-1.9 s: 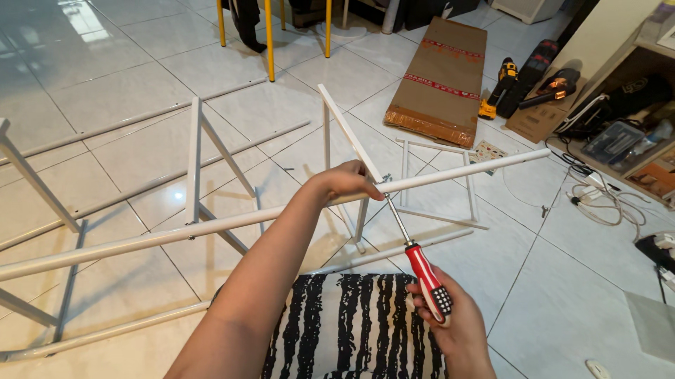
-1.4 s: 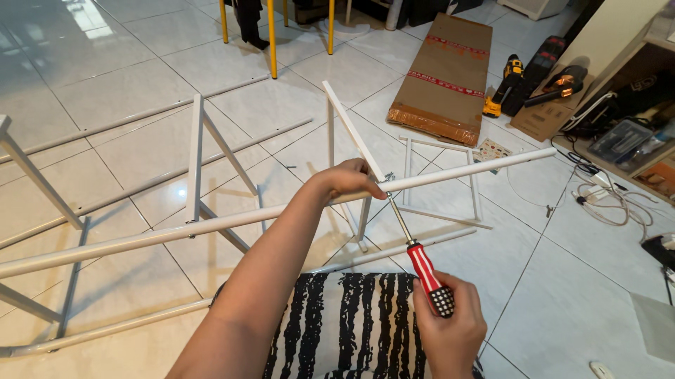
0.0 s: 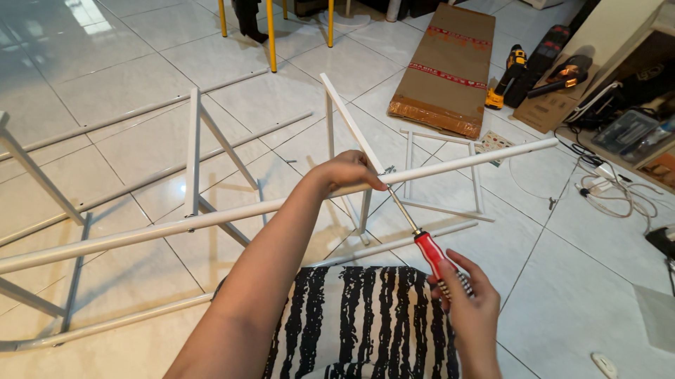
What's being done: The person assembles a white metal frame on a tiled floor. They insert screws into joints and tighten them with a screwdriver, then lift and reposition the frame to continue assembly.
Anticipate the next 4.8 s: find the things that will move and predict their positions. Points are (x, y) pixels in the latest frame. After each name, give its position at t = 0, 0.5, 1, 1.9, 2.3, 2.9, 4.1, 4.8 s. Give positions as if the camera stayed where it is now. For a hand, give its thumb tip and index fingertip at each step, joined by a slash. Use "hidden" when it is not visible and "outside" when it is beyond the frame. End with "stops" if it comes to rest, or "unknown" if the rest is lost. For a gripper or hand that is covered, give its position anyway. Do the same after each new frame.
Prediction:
red and white flag-pattern screwdriver: (429, 251) (429, 252) (425, 253) (423, 255) (417, 256) (426, 255) (426, 253) (418, 251)
right hand: (444, 265)/(449, 254) (429, 275)/(456, 269) (441, 260)/(443, 254) (419, 283)/(444, 260) (429, 269)/(429, 258) (428, 277)/(448, 261) (427, 284)/(453, 266) (434, 268)/(440, 262)

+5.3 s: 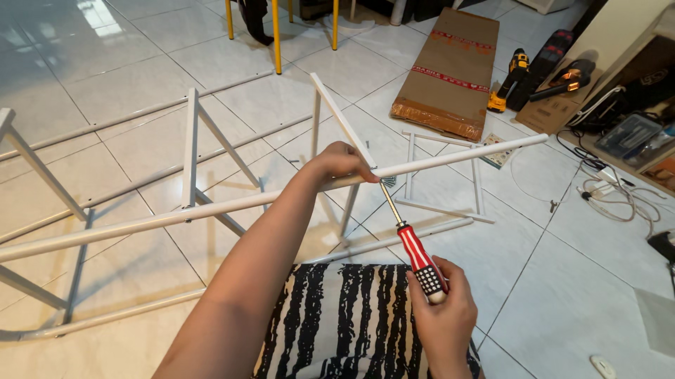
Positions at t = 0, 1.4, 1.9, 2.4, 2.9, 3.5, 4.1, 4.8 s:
red and white flag-pattern screwdriver: (413, 246) (410, 251) (417, 247) (412, 253) (406, 254) (410, 252) (412, 252) (464, 246)
left hand: (373, 179)/(364, 171) (377, 176)/(369, 173) (375, 177)/(370, 172) (378, 178)/(370, 174) (375, 179)/(368, 174) (376, 177)/(369, 172) (377, 178)/(369, 174) (372, 196)/(357, 160)
right hand: (412, 274)/(436, 261) (432, 262)/(415, 261) (416, 269)/(438, 259) (404, 276)/(432, 259) (425, 265)/(407, 261) (428, 260)/(420, 255) (416, 263)/(426, 257) (461, 264)/(454, 255)

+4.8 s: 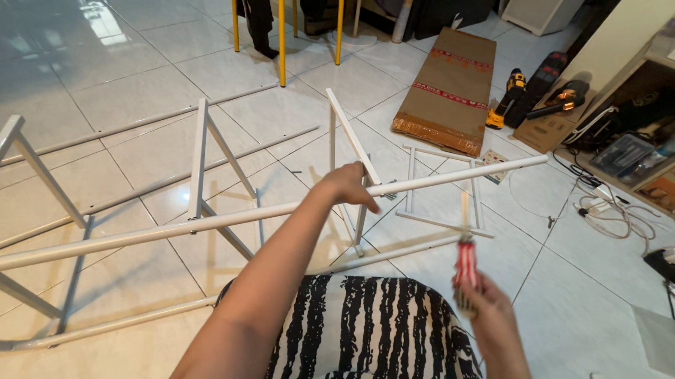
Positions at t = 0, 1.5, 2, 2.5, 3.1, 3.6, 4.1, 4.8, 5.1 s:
red and white flag-pattern screwdriver: (466, 261) (477, 156) (474, 251) (473, 275) (475, 284) stops
large white metal rack frame: (207, 223) (125, 234) (251, 215) (251, 215) (251, 215) (251, 215) (228, 226) (183, 250) (182, 257)
small white square metal frame: (442, 191) (442, 191) (442, 191) (442, 191) (447, 189) (467, 184) (518, 142) (393, 92) (361, 131)
left hand: (376, 211)/(361, 175) (309, 212)/(282, 189) (393, 226)/(398, 209) (392, 225)/(390, 215) (387, 226)/(388, 216) (428, 176)/(431, 169) (422, 188)/(399, 188) (410, 194)/(386, 182) (399, 183)/(396, 159)
right hand: (463, 279)/(456, 271) (464, 166)/(464, 163) (466, 258)/(476, 271) (469, 270)/(483, 264) (441, 223)/(438, 217) (465, 197)/(464, 190) (544, 153)/(538, 157) (428, 91)/(422, 95) (384, 108)/(379, 112)

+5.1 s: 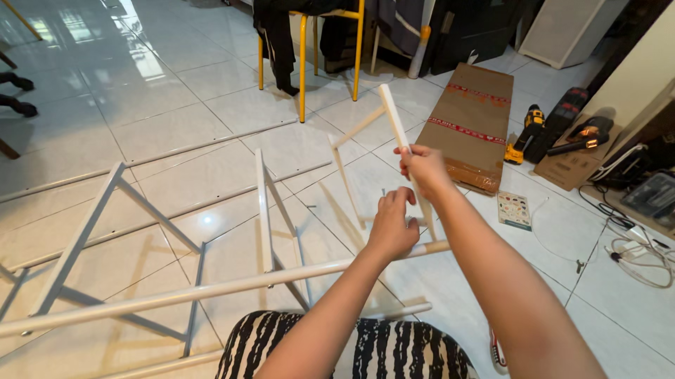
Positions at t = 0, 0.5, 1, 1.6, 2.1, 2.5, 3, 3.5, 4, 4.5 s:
large white metal rack frame: (195, 293) (195, 293) (217, 280) (216, 280) (216, 280) (216, 280) (216, 280) (194, 285) stops
small white square metal frame: (378, 168) (390, 198) (371, 203) (365, 189) (369, 189) (359, 187) (359, 204) (383, 214) stops
small silver screw: hidden hidden hidden hidden hidden (419, 244) (441, 250) (452, 253) stops
left hand: (415, 226)/(412, 201) (426, 233)/(429, 216) (417, 211)/(424, 212) (414, 198)/(412, 199) (416, 192)/(414, 194) (410, 194)/(405, 191) (407, 237)/(412, 218) (416, 262)/(425, 245) (419, 266)/(436, 248) (413, 268)/(442, 244)
right hand: (401, 149)/(395, 153) (397, 160)/(389, 159) (462, 217)/(460, 218) (431, 255)/(434, 242) (410, 245)/(410, 242) (419, 247)/(419, 245) (444, 257)/(447, 253) (455, 259)/(462, 258) (456, 256)/(463, 259) (454, 263)/(456, 256)

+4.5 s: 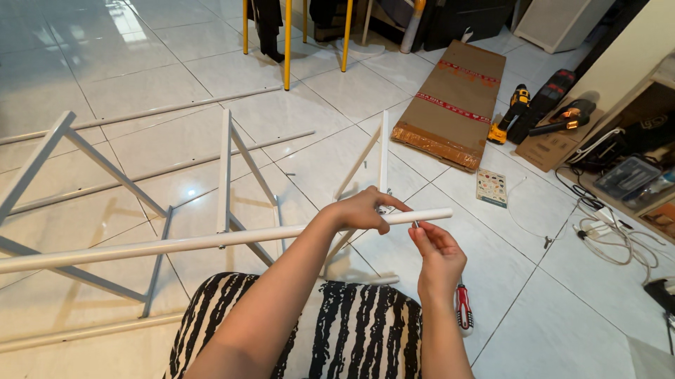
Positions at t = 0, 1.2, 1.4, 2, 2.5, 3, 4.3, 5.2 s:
left hand: (380, 234)/(409, 213) (380, 234)/(408, 212) (380, 235)/(409, 213) (379, 235)/(408, 212) (378, 235)/(407, 212) (381, 236)/(409, 212) (386, 238)/(407, 210) (397, 180)/(395, 175)
right hand: (419, 230)/(422, 224) (419, 230)/(420, 228) (419, 230)/(421, 227) (421, 231)/(420, 228) (417, 229)/(419, 228) (423, 229)/(423, 229) (421, 225)/(425, 223) (414, 211)/(410, 207)

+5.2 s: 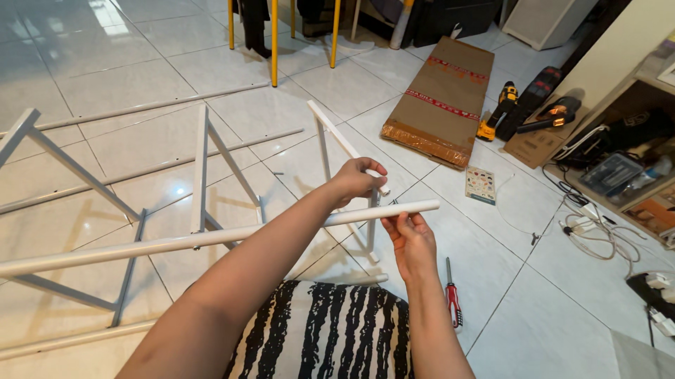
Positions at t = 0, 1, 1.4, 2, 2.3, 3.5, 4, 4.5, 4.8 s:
large white metal rack frame: (153, 246) (152, 250) (151, 251) (144, 253) (143, 256) (151, 255) (154, 254) (161, 254) (163, 254)
small white square metal frame: (350, 179) (360, 184) (359, 183) (357, 183) (355, 183) (366, 177) (361, 180) (371, 184) (370, 185)
left hand: (386, 180)/(384, 175) (387, 226)/(393, 195) (390, 224)/(394, 206) (386, 226)/(395, 202) (390, 196)/(396, 190) (393, 195)/(392, 188) (393, 197)/(390, 190) (399, 198)/(398, 198) (401, 201)/(398, 198)
right hand: (403, 212)/(399, 208) (404, 217)/(394, 214) (405, 217)/(393, 214) (399, 220)/(398, 205) (402, 222)/(397, 209) (398, 216)/(399, 199) (399, 218)/(404, 205) (403, 221)/(411, 218) (404, 221)/(409, 222)

